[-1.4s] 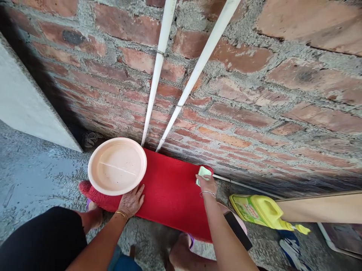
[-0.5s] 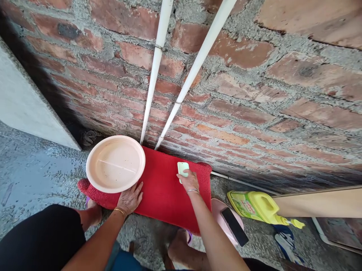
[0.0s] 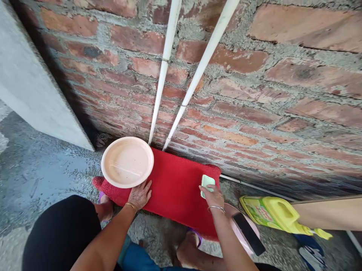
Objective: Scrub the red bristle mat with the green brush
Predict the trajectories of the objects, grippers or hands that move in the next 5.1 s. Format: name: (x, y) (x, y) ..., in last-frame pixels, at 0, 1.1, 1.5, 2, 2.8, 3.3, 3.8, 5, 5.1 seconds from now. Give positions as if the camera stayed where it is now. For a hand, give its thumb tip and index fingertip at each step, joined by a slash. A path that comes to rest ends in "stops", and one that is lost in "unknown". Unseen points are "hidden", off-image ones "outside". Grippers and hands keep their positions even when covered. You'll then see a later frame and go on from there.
light green scrub brush: hidden (153, 184) (156, 187) (150, 198) (179, 201) (234, 225) (198, 220) (237, 214) (235, 213)
left hand: (149, 190)/(151, 181) (130, 190)/(133, 183) (129, 189)/(133, 182) (133, 189)/(137, 185) (148, 189)/(149, 180) stops

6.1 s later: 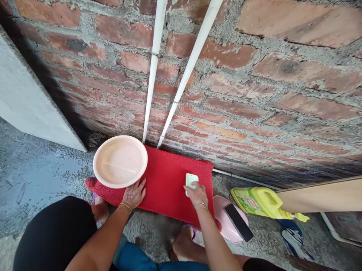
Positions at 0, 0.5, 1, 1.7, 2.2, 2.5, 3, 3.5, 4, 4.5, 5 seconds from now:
light green scrub brush: (192, 183) (169, 179) (152, 168) (177, 192) (151, 193) (136, 193) (135, 193) (141, 190) (142, 184) (149, 192) (158, 201)
left hand: (144, 188)/(145, 179) (141, 189)/(143, 181) (140, 188)/(142, 181) (158, 193)/(159, 186) unknown
right hand: (186, 186)/(190, 185) (163, 181)/(168, 181) (145, 174)/(149, 172) (172, 197)/(175, 195) (174, 198)/(174, 196) (190, 195)/(191, 196) stops

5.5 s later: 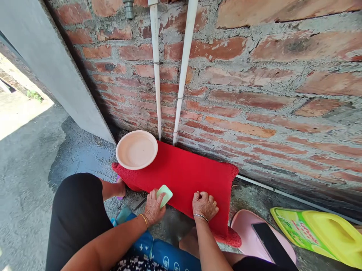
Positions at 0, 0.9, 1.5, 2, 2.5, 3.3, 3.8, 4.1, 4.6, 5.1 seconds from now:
light green scrub brush: (164, 196) (154, 178) (163, 174) (160, 164) (162, 161) (197, 168) (173, 166) (191, 183) (145, 176) (148, 172)
left hand: (160, 204)/(162, 192) (157, 185)/(155, 177) (167, 182)/(164, 173) (165, 171)/(161, 164) (167, 166)/(163, 160) (197, 175)/(193, 166) (177, 174)/(173, 167) (191, 194)/(189, 183) (144, 182)/(144, 174) (146, 179)/(148, 170)

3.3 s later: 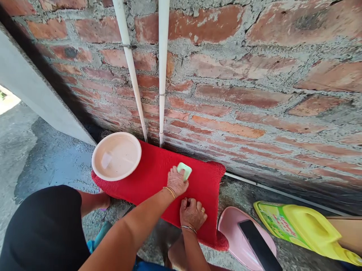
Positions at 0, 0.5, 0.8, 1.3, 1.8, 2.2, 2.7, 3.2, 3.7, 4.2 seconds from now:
light green scrub brush: (184, 172) (159, 172) (177, 190) (127, 185) (131, 179) (141, 185) (151, 200) (150, 210) (146, 208) (118, 195)
left hand: (184, 179)/(180, 170) (163, 180)/(159, 172) (177, 203)/(175, 189) (126, 193)/(126, 183) (129, 188)/(131, 177) (134, 191)/(139, 182) (144, 210)/(149, 196) (146, 219)/(147, 201) (144, 220)/(145, 202) (122, 200)/(110, 190)

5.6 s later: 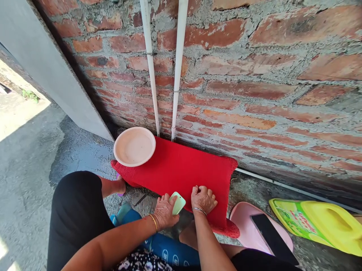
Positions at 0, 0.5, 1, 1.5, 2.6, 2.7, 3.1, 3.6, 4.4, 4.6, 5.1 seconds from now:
light green scrub brush: (177, 203) (176, 194) (166, 178) (148, 179) (160, 178) (159, 175) (178, 192) (171, 183) (171, 184) (206, 200) (193, 202)
left hand: (174, 213)/(173, 193) (170, 195)/(167, 185) (169, 187)/(164, 174) (152, 185)/(147, 175) (163, 186)/(160, 175) (163, 181)/(158, 171) (174, 204)/(176, 188) (162, 189)/(173, 177) (148, 187)/(147, 173) stops
right hand: (198, 186)/(199, 189) (198, 186)/(199, 189) (198, 186)/(199, 189) (198, 186)/(199, 189) (198, 186)/(199, 189) (198, 186)/(199, 189) (198, 186)/(199, 189) (187, 189)/(187, 178) (173, 195)/(176, 189) (198, 204)/(205, 206) (190, 210)/(195, 210)

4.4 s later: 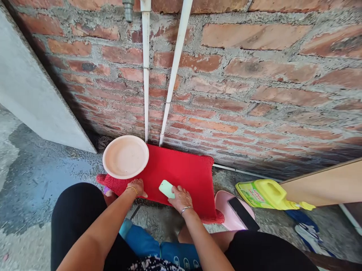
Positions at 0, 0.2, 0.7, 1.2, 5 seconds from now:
light green scrub brush: (167, 189) (200, 197) (190, 202) (189, 197) (177, 180)
right hand: (172, 199)/(173, 193) (194, 203)/(199, 203) (188, 211)/(192, 209) (188, 205)/(192, 205) (176, 187)/(180, 184)

